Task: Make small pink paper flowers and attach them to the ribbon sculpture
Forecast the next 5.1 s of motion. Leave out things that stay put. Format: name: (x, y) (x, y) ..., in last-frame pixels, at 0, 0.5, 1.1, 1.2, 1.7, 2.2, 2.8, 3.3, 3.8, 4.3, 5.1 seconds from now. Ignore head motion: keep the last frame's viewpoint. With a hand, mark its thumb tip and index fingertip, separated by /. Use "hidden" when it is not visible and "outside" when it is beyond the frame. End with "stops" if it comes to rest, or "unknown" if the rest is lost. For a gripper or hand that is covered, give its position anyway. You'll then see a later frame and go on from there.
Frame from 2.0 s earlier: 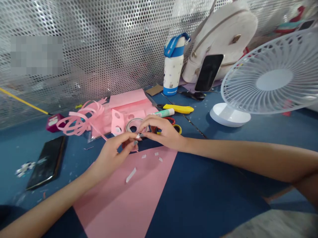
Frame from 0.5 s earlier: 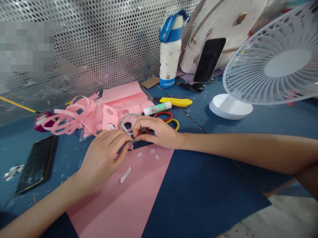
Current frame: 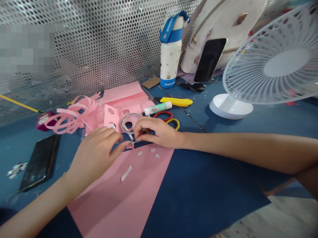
small pink paper flower: (131, 145) (130, 146) (127, 140) (126, 139) (126, 140) (126, 139) (130, 141) (131, 144) (132, 146) stops
left hand: (127, 141)/(123, 145) (126, 145)/(128, 148) (126, 140)/(122, 142) (125, 138)/(121, 141) (122, 137)/(123, 142) (122, 137)/(123, 142) (131, 144)/(130, 141) (134, 145)/(128, 141) stops
right hand: (134, 139)/(138, 140) (136, 136)/(139, 136) (136, 133)/(137, 131) (135, 130)/(137, 130) (129, 137)/(136, 140) (129, 140)/(135, 140) (129, 142)/(138, 136) (135, 142)/(140, 136) (136, 144)/(135, 135) (137, 145)/(135, 137) (137, 140)/(137, 136)

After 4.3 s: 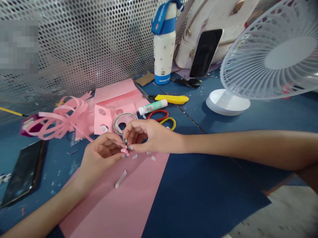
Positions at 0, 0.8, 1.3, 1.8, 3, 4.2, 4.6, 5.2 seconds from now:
small pink paper flower: (125, 151) (125, 151) (123, 148) stops
left hand: (128, 152)/(122, 145) (128, 151)/(122, 145) (125, 148)/(122, 146) stops
right hand: (130, 149)/(128, 141) (131, 145)/(129, 140) (127, 143)/(128, 143) stops

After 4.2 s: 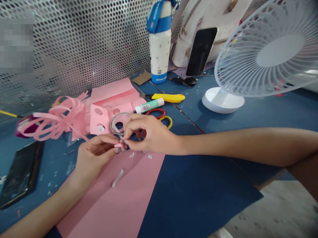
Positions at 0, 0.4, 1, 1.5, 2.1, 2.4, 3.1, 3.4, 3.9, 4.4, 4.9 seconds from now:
right hand: (124, 142)/(128, 143) (123, 140)/(128, 142) (123, 140)/(125, 141) (122, 141)/(125, 141) (121, 141)/(123, 141) (120, 141)/(122, 141) (120, 146)/(121, 142) (119, 145)/(122, 142) (118, 143)/(124, 143) (124, 128)/(127, 129) (126, 136)/(121, 142)

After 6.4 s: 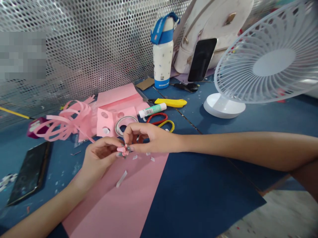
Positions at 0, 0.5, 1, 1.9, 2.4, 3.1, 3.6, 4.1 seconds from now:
small pink paper flower: (123, 151) (123, 149) (118, 144) (115, 142) (119, 145) (119, 150) (119, 150) (115, 146)
left hand: (124, 152)/(121, 147) (126, 149)/(123, 148) (120, 144)/(117, 144) (115, 141)/(112, 143) (121, 145)/(117, 147) (121, 151)/(117, 150) (121, 150)/(118, 150) (116, 146)/(113, 146)
right hand: (128, 150)/(130, 145) (129, 149)/(132, 145) (129, 146)/(126, 139) (129, 133)/(123, 136) (121, 147)/(129, 139) (126, 152)/(134, 142) (124, 148)/(128, 144) (126, 141)/(122, 141)

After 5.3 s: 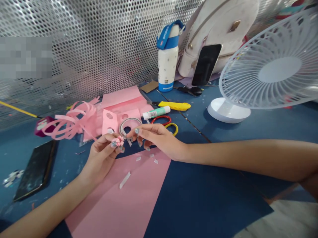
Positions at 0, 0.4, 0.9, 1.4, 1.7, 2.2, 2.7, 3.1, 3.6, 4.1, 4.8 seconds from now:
small pink paper flower: (119, 141) (118, 140) (114, 139) (114, 146) (114, 147) (107, 141) (99, 151) (99, 150) (106, 150) (130, 174) (132, 154)
left hand: (119, 142)/(116, 143) (118, 141)/(116, 143) (114, 141)/(112, 141) (116, 148)/(111, 151) (115, 147)/(111, 151) (110, 143)/(106, 140) (102, 152)/(99, 148) (100, 151)/(98, 149) (108, 150)/(104, 152) (128, 174)/(128, 174) (130, 155)/(132, 155)
right hand: (135, 130)/(128, 140) (136, 136)/(123, 141) (136, 140)/(119, 140) (135, 133)/(124, 141) (135, 134)/(122, 143) (136, 156)/(115, 143) (133, 166)/(107, 150) (135, 163)/(115, 156) (138, 139)/(127, 141) (138, 139)/(135, 137) (135, 139)/(129, 129)

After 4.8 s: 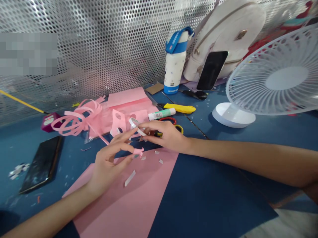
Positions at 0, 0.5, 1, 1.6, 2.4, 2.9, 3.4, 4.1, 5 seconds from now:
small pink paper flower: (139, 152) (138, 151) (137, 149) (138, 150) (139, 150) (142, 154) (141, 152) (142, 154) (141, 161)
left hand: (137, 153)/(139, 154) (136, 153)/(138, 154) (135, 151)/(136, 151) (135, 152)/(137, 152) (136, 152)/(138, 154) (137, 153)/(142, 156) (138, 152)/(141, 154) (136, 152)/(142, 156) (139, 161)/(138, 161)
right hand: (142, 138)/(135, 128) (142, 138)/(136, 129) (142, 140)/(136, 129) (142, 141)/(137, 130) (143, 138)/(139, 132) (144, 136)/(138, 130) (143, 136)/(137, 131) (143, 135)/(138, 131) (151, 135)/(157, 141)

